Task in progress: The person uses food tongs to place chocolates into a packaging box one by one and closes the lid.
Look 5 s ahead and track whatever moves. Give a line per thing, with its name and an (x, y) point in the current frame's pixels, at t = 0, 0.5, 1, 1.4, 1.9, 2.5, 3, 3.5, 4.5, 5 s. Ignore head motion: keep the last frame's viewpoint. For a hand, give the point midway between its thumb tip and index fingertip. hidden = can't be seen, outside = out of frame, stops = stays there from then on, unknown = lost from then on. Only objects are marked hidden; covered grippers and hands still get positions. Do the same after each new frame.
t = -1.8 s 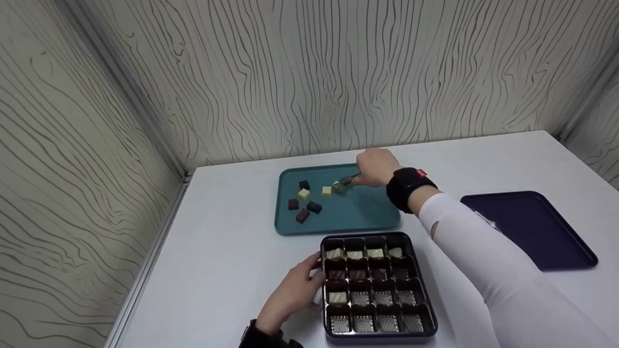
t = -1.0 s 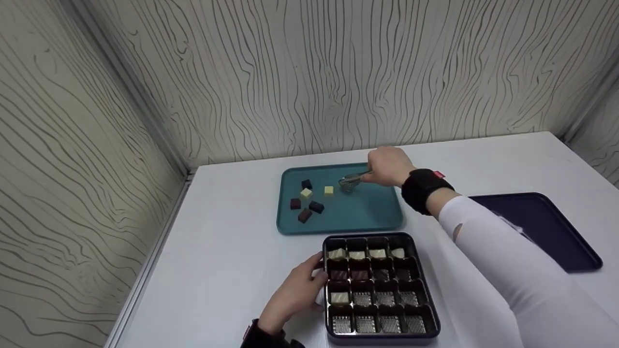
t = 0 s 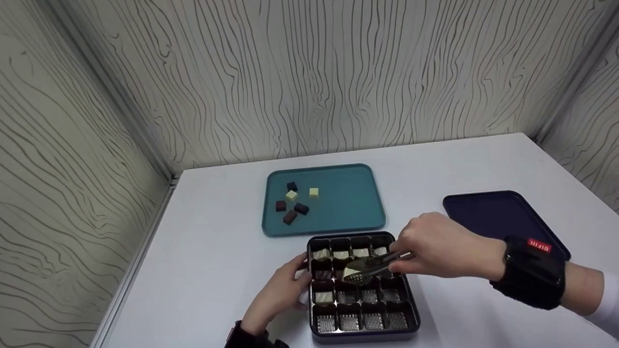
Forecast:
metal food tongs: (379, 264) (374, 282) (365, 283) (357, 285) (349, 286) (351, 284) (365, 247) (352, 196) (328, 185) (325, 185)
white chocolate piece: (350, 274) (347, 290) (343, 291) (342, 292) (342, 295) stops
right hand: (408, 275) (401, 290) (391, 289) (383, 289) (372, 289) (375, 285) (393, 255) (372, 208) (345, 192) (342, 193)

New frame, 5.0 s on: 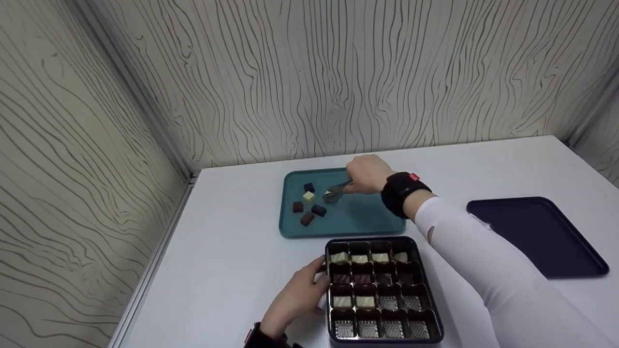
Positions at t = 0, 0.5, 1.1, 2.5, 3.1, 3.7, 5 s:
metal food tongs: (343, 188) (347, 188) (396, 226) (406, 286) (392, 293) (395, 293) (349, 202)
white chocolate piece: (328, 193) (328, 192) (365, 232) (387, 296) (385, 300) stops
right hand: (361, 196) (366, 198) (425, 241) (433, 295) (416, 295) (420, 292) (369, 216)

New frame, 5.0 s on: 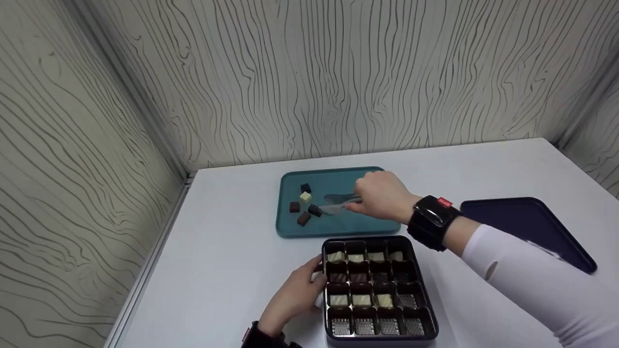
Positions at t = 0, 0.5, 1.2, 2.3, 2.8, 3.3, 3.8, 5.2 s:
metal food tongs: (345, 202) (323, 193) (319, 193) (353, 199) (404, 238) (440, 276) (432, 282) (420, 280)
white chocolate piece: (306, 196) (306, 196) (305, 195) (326, 203) (372, 244) (408, 282) (405, 290) (406, 299)
right hand: (366, 215) (341, 204) (334, 204) (372, 215) (431, 253) (471, 289) (458, 290) (448, 284)

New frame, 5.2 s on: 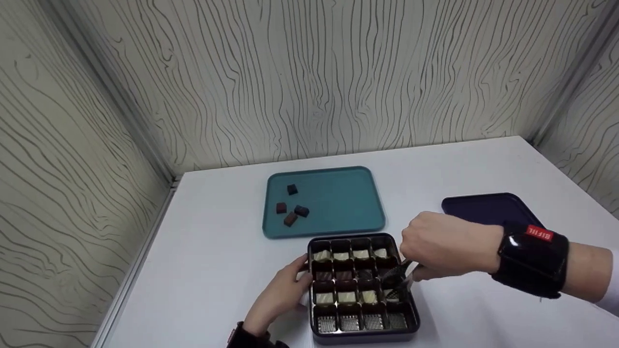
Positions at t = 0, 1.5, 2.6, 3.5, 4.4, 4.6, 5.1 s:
metal food tongs: (402, 275) (317, 203) (317, 199) (362, 242) (346, 305) (342, 307) (329, 309)
dark chocolate piece: (302, 211) (302, 211) (300, 205) (332, 249) (322, 316) stops
right hand: (428, 278) (335, 213) (336, 210) (391, 254) (371, 312) (367, 313) (351, 312)

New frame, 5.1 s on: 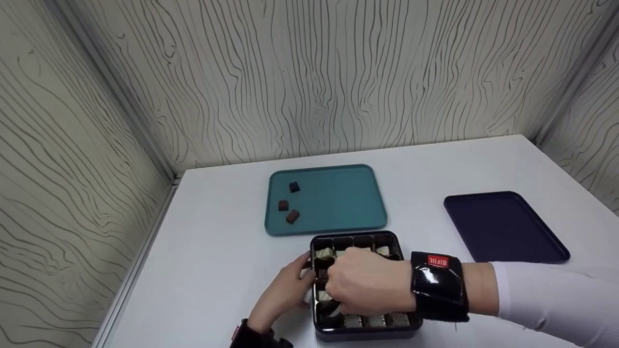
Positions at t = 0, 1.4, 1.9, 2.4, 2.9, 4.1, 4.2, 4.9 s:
metal food tongs: (333, 305) (365, 230) (324, 208) (305, 204) (304, 207) (367, 232) (372, 237) (381, 292)
brown chocolate piece: (292, 217) (292, 217) (292, 217) (292, 217) (288, 215) (336, 241) (339, 247) (349, 305)
right hand: (355, 309) (390, 243) (345, 219) (324, 214) (322, 214) (395, 244) (399, 252) (409, 301)

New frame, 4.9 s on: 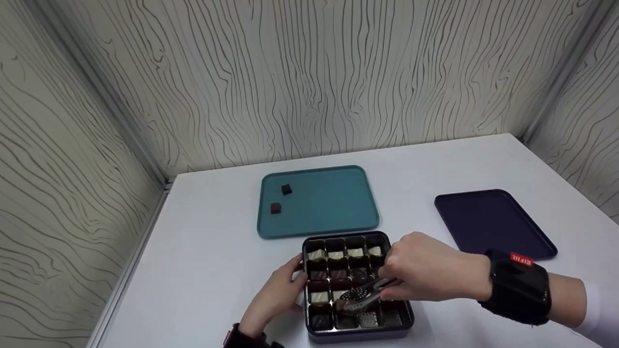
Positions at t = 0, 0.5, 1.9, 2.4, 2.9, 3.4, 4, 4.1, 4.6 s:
metal food tongs: (372, 292) (366, 303) hidden (356, 294) (330, 209) (295, 198) (289, 202) stops
brown chocolate piece: (341, 305) (341, 316) (343, 319) stops
right hand: (400, 300) (393, 308) (359, 311) (381, 295) (352, 222) (316, 208) (308, 211) (306, 210) (302, 208)

